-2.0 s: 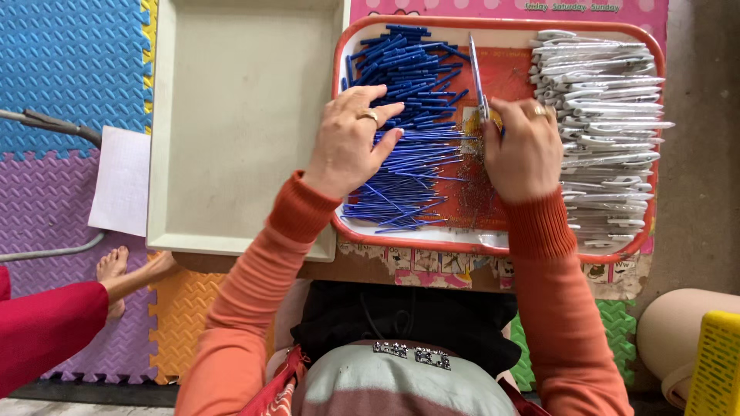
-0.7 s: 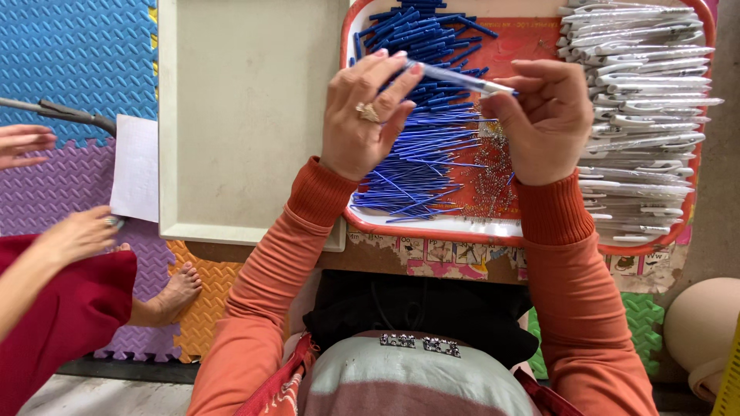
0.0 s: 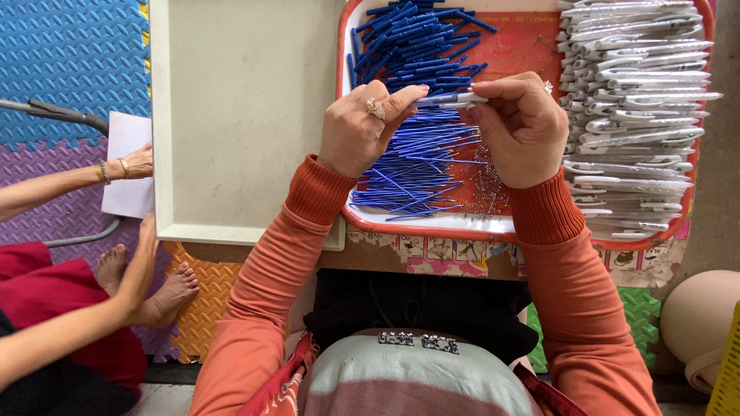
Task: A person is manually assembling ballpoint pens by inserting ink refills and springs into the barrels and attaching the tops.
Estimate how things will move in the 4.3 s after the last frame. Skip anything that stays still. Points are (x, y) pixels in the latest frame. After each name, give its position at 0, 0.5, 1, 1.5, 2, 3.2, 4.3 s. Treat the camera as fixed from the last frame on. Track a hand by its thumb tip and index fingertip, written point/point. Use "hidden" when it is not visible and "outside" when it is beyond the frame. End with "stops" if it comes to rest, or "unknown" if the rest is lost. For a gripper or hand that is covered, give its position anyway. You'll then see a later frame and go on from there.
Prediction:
clear and white pen with blue top: (434, 102) (434, 112) (442, 98) (444, 96) (447, 90) (276, 57) (84, 143)
left hand: (410, 106)/(418, 85) (416, 115)/(427, 92) (407, 105)/(418, 85) (407, 108)/(414, 82) (405, 107)/(407, 96) (279, 106)/(289, 101) (129, 150)/(109, 138)
right hand: (470, 103)/(479, 91) (457, 111)/(458, 99) (479, 101)/(488, 72) (499, 86)/(495, 86) (504, 85)/(502, 64) (487, 89)/(479, 76) (468, 101)/(462, 96)

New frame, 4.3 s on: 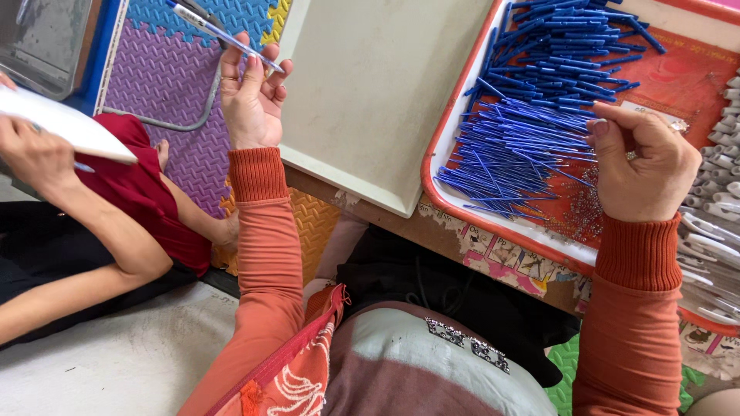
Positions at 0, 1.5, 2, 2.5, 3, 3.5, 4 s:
clear pen barrel with white clip: hidden hidden hidden hidden hidden (332, 114) (338, 132)
thin blue ink refill: hidden (644, 182) (644, 182) (644, 182) (626, 194) (641, 178) (624, 176)
left hand: (256, 56)/(244, 39) (414, 148)/(419, 132) (383, 212)/(398, 170) (391, 216)/(406, 179) (416, 190)/(427, 159) (513, 182)/(532, 152) (335, 142)/(324, 116)
right hand: (604, 115)/(599, 108) (737, 126)/(729, 109) (695, 167)/(698, 161) (638, 195)/(626, 185) (630, 185)/(617, 201) (659, 177)/(650, 183) (633, 178)/(632, 176)

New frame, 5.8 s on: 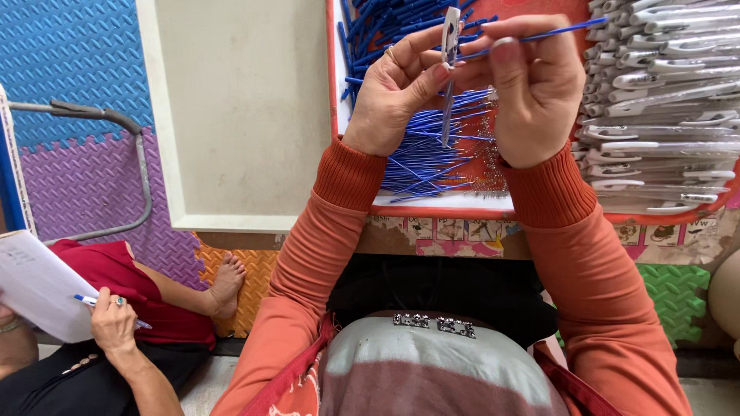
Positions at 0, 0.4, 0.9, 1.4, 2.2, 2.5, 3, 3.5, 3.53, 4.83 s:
clear pen barrel with white clip: (449, 76) (450, 80) (451, 83) (451, 83) (453, 83) (451, 84) (450, 82) (448, 80) (448, 81) (464, 78)
thin blue ink refill: (534, 38) (549, 46) (532, 64) (528, 66) (518, 87) (522, 93) (516, 93) (511, 91) (511, 90) (562, 44)
left hand: (444, 71)/(453, 27) (449, 78)/(453, 31) (454, 82)/(453, 28) (456, 83)/(451, 30) (455, 85)/(449, 32) (454, 86)/(446, 33) (457, 88)/(447, 24) (457, 88)/(441, 33) (458, 88)/(442, 34) (449, 83)/(472, 68)
right hand: (504, 39)/(495, 34) (489, 39)/(514, 35) (475, 65)/(497, 55) (477, 64)/(495, 60) (472, 66)/(480, 77) (475, 70)/(490, 78) (471, 73)/(483, 80) (473, 77)/(480, 80) (474, 78)/(480, 81) (540, 23)/(527, 40)

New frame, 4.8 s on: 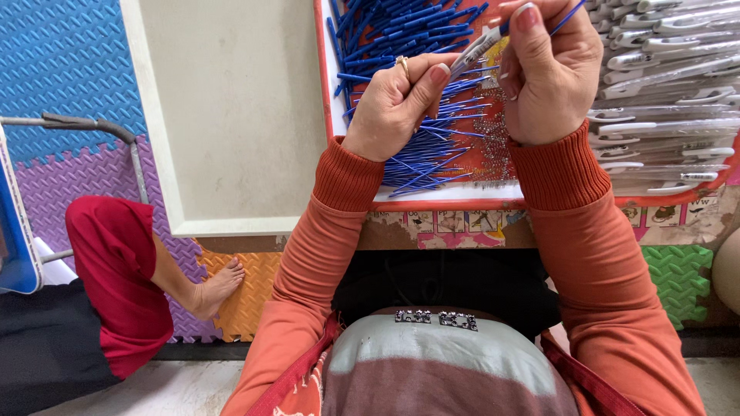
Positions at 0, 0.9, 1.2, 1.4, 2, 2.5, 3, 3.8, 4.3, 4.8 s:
clear pen barrel with white clip: (457, 67) (433, 49) (437, 43) (423, 56) (415, 48) (404, 53) (396, 55) (397, 54) (403, 23) (375, 56)
thin blue ink refill: (555, 28) (519, 14) (507, 26) (512, 34) (532, 20) (518, 40) (548, 9) (466, 70) (474, 66) (447, 100)
dark blue pen plunger: hidden (492, 53) (476, 63) (499, 52) (516, 26) (503, 36) (559, 27) (482, 37) (495, 32) (460, 53)
left hand: (441, 74)/(465, 57) (447, 30)/(465, 26) (462, 21)/(480, 12) (424, 47)/(444, 32) (406, 56)/(425, 30) (419, 62)/(414, 41) (416, 62)/(412, 41) (418, 61)/(414, 33) (408, 40)/outside (398, 70)/(410, 34)
right hand: (531, 7)/(519, 25) (509, 12)/(470, 22) (476, 30)/(462, 35) (471, 44)/(462, 51) (498, 13)/(487, 15) (473, 34)/(462, 27) outside/(534, 10) (459, 49)/(443, 40) (467, 40)/(457, 44) (438, 69)/(428, 81)

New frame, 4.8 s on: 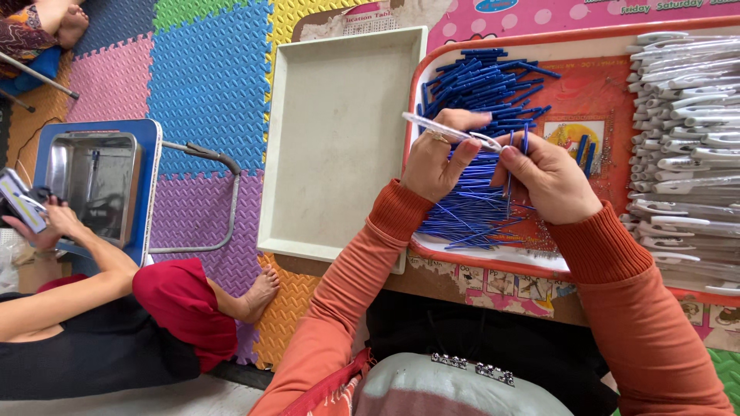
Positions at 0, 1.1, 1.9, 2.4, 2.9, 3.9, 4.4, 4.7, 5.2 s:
left hand: (473, 144)/(485, 121) (483, 150)/(481, 140) (484, 157)/(494, 144) (492, 158)/(494, 147) (488, 153)/(486, 146) (484, 152)/(487, 141) (485, 152)/(486, 141) (484, 153)/(486, 142) (482, 145)/(469, 153)

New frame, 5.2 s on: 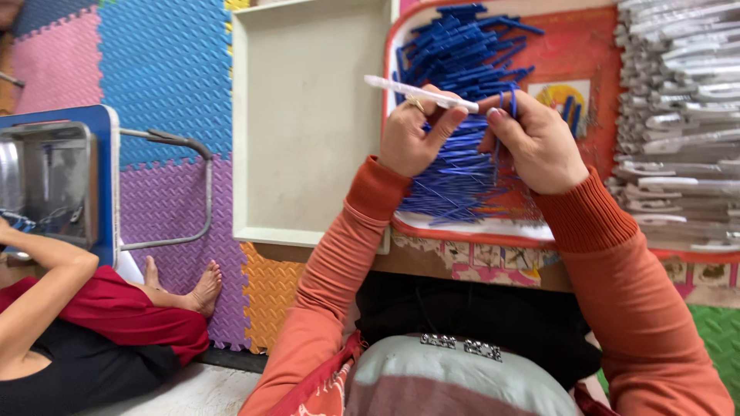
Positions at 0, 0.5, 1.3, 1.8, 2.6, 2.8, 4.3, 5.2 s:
clear pen barrel with white clip: (422, 94) (427, 94) (442, 87) (436, 79) (454, 61) (461, 66) stops
thin blue ink refill: (499, 139) (497, 138) (507, 129) (529, 112) (559, 93) (560, 90) (532, 114) (519, 111)
dark blue pen plunger: (513, 99) (506, 98) (517, 95) (551, 80) (585, 79) (586, 79) (553, 81) (546, 81)
left hand: (462, 112)/(448, 122) (460, 114)/(463, 120) (462, 107)/(467, 86) (448, 92)/(445, 70) (448, 69)/(448, 48) (455, 92)/(470, 79) unknown
right hand: (494, 111)/(479, 114) (489, 112)/(477, 115) (497, 105)/(494, 112) (531, 84)/(509, 93) (562, 74)/(544, 73) (565, 71)/(553, 84) (528, 87)/(508, 83) (520, 91)/(503, 78)

